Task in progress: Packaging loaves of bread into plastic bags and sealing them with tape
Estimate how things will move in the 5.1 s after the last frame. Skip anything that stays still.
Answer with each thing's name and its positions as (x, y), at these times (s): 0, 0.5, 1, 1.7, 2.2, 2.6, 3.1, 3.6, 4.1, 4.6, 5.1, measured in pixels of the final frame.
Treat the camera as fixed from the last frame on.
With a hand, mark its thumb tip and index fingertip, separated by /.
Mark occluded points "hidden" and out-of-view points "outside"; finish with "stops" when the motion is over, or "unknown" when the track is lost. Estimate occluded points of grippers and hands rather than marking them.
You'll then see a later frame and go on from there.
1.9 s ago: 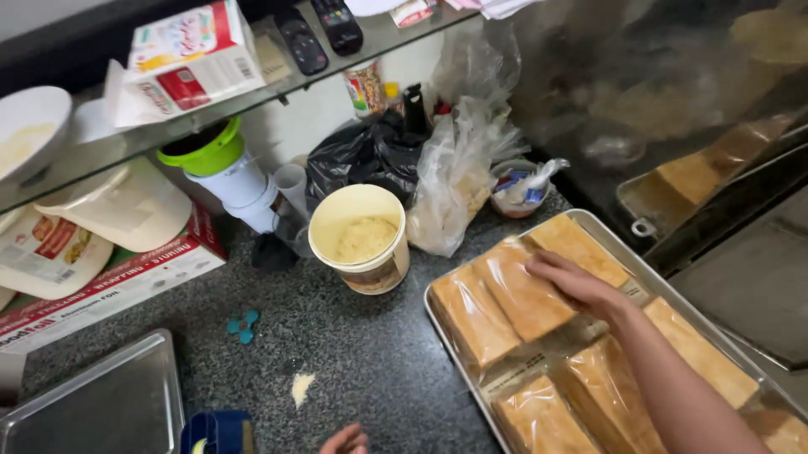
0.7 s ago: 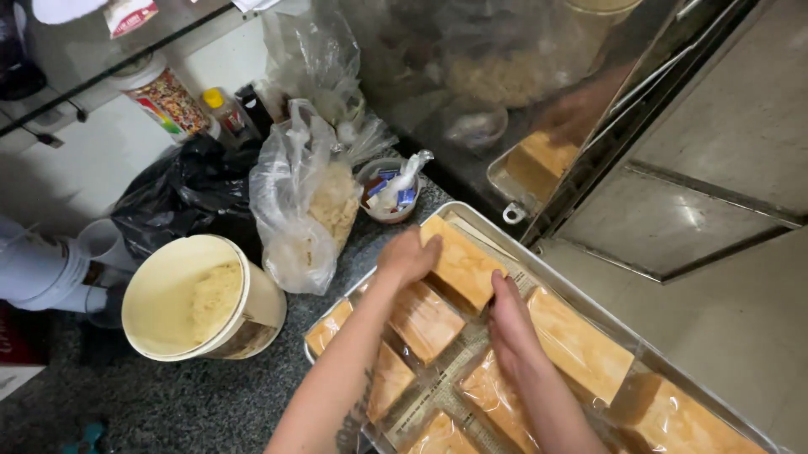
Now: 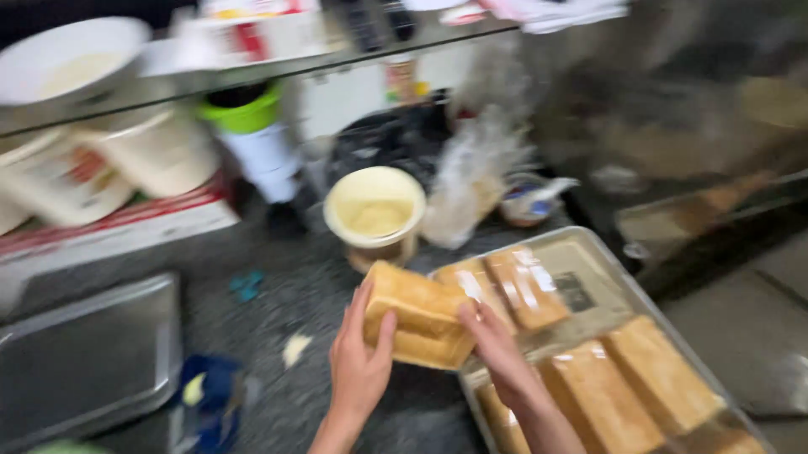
loaf of bread: (418, 317) (322, 433) (321, 434) (315, 435) (305, 440) stops
left hand: (391, 318)/(372, 285) (271, 447)/(270, 431) outside/(280, 449) outside/(308, 446) outside outside outside outside outside outside outside
right hand: (464, 311)/(457, 297) (358, 397)/(365, 387) (360, 404)/(364, 372) (370, 403)/(362, 409) (383, 367)/(383, 366) (276, 404)/(276, 400) outside outside outside outside outside

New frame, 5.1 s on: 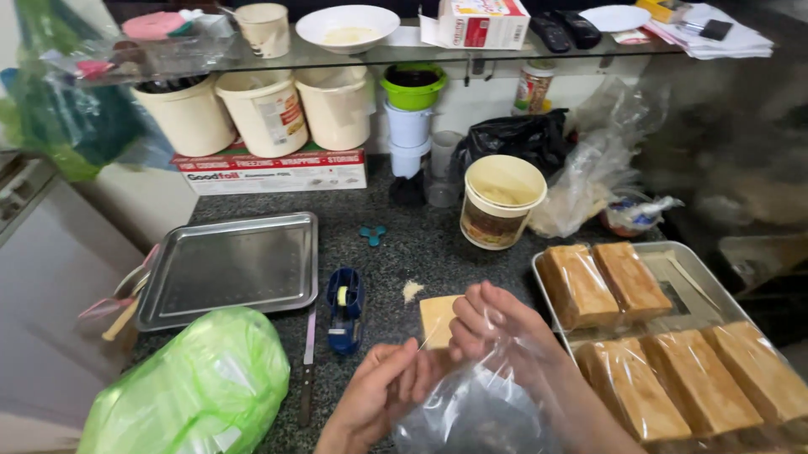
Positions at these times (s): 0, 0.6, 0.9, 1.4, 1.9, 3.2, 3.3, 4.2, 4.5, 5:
clear plastic bag: (477, 397) (489, 406) (469, 409) (469, 411) (498, 389) (470, 380) (463, 365) (444, 290) (439, 312) (443, 324)
left hand: (411, 338)/(401, 393) (428, 344)/(439, 385) (408, 329)/(423, 362) (422, 348)/(424, 350) (453, 342)/(455, 354) (423, 331)/(424, 328) (422, 343)/(424, 340) (397, 316)/(396, 306) (405, 344)/(429, 332) (407, 345)/(425, 332)
right hand: (482, 289)/(497, 324) (513, 295)/(523, 328) (502, 344)/(501, 359) (488, 339)/(498, 354) (533, 296)/(542, 319) (477, 327)/(472, 329) (478, 360)/(472, 353) (508, 300)/(497, 289) (497, 323)/(468, 311) (487, 326)/(459, 319)

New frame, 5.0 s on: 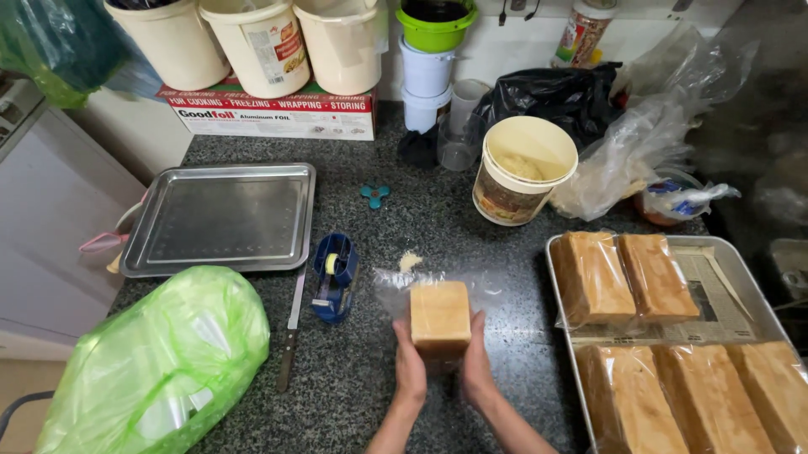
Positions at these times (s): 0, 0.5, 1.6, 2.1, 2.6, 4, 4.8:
loaf of bread: (441, 319) (441, 315) (459, 396) outside outside (437, 329) (437, 329)
clear plastic bag: (437, 303) (436, 312) (455, 395) outside outside (435, 317) (440, 308)
left hand: (394, 323)/(418, 308) (400, 329)/(427, 322) (412, 407)/(419, 403) outside/(407, 452) unknown
right hand: (483, 313)/(456, 298) (481, 314)/(453, 307) (493, 390)/(470, 377) (475, 446)/(449, 425) outside/(452, 419) (497, 298)/(498, 293) (486, 289)/(479, 262)

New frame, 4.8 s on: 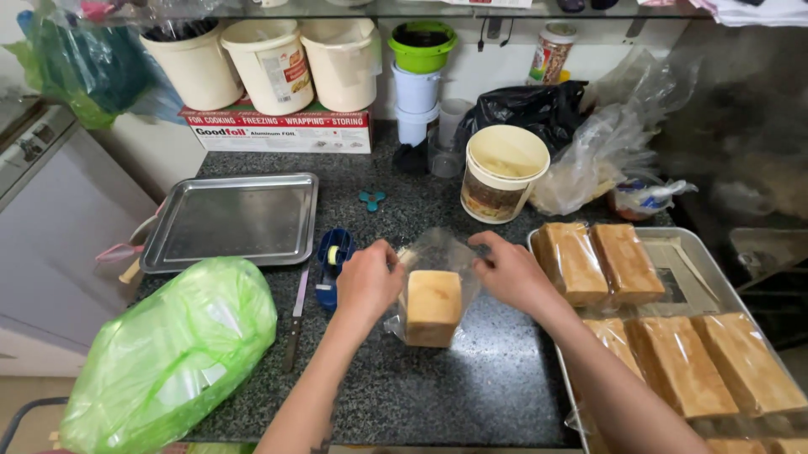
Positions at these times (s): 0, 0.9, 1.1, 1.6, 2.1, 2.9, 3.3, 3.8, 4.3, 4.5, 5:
loaf of bread: (432, 306) (432, 306) (432, 306) (432, 306) (432, 306) (437, 302) (433, 289) (434, 289) (435, 295) (432, 302) (431, 301)
left hand: (401, 265)/(395, 266) (381, 332)/(382, 316) (553, 409)/(566, 361) (480, 293)/(508, 281) (415, 332)/(386, 299) (428, 299)/(429, 280) (447, 315)/(441, 288) (452, 316)/(446, 298) (426, 312)/(441, 302) (407, 276)/(435, 234) (426, 261)/(429, 265)
right hand: (474, 263)/(468, 243) (519, 307)/(517, 291) (538, 315)/(511, 296) (494, 326)/(488, 284) (447, 324)/(483, 284) (442, 296)/(464, 284) (449, 299)/(450, 294) (447, 295)/(448, 293) (441, 320)/(439, 298) (434, 325)/(436, 299) (428, 323)/(432, 298)

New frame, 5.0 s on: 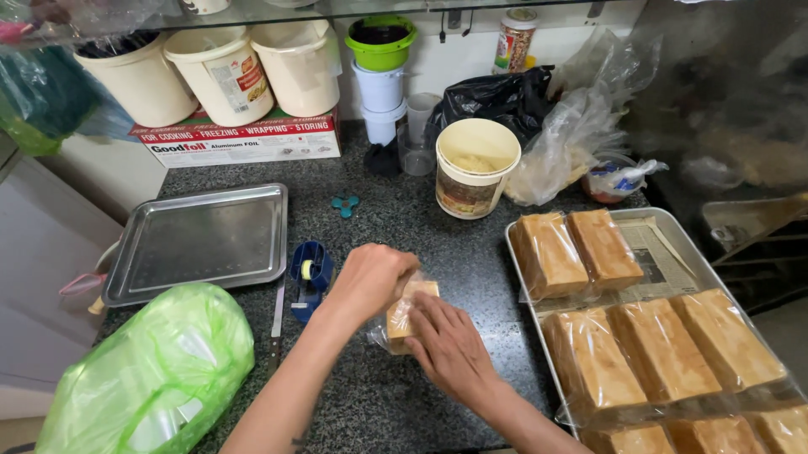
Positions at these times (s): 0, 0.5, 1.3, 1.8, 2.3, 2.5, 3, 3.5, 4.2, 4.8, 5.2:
loaf of bread: (409, 315) (407, 316) (407, 316) (406, 315) (411, 317) (411, 318) (403, 307) (382, 309) (381, 317) stops
clear plastic bag: (407, 309) (404, 310) (405, 311) (403, 310) (411, 315) (411, 315) (403, 305) (383, 308) (382, 315) stops
left hand: (400, 274)/(403, 277) (415, 274)/(417, 271) (419, 283)/(422, 274) (426, 293)/(421, 241) (415, 314)/(430, 282) (415, 329)/(427, 293) (385, 332)/(414, 305) (364, 334)/(379, 308) (295, 305)/(280, 295) (305, 293)/(306, 298) (304, 315)/(308, 329)
right hand: (407, 340)/(409, 311) (406, 338)/(409, 313) (403, 345)/(408, 312) (406, 347)/(409, 309) (417, 330)/(412, 306) (414, 334)/(416, 307) (402, 329)/(414, 297) (388, 342)/(379, 299) stops

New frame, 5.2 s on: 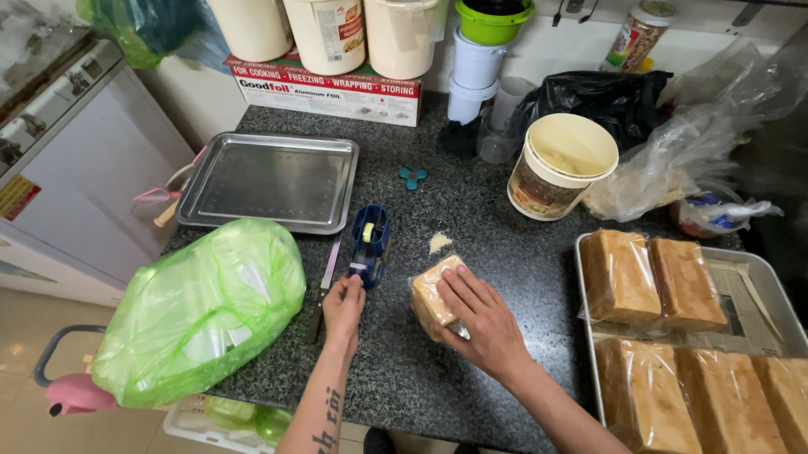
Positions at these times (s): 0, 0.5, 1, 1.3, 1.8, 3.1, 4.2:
left hand: (355, 275)/(357, 289) (358, 280)/(360, 294) (332, 284)/(329, 286) (406, 295)/(405, 303) (435, 289)/(431, 307) (416, 310)/(421, 313) (428, 316)/(406, 276)
right hand: (437, 326)/(438, 283) (437, 327)/(438, 283) (438, 327)/(438, 284) (436, 330)/(435, 286) (436, 330)/(435, 286) (439, 328)/(432, 294) (432, 338)/(499, 283)

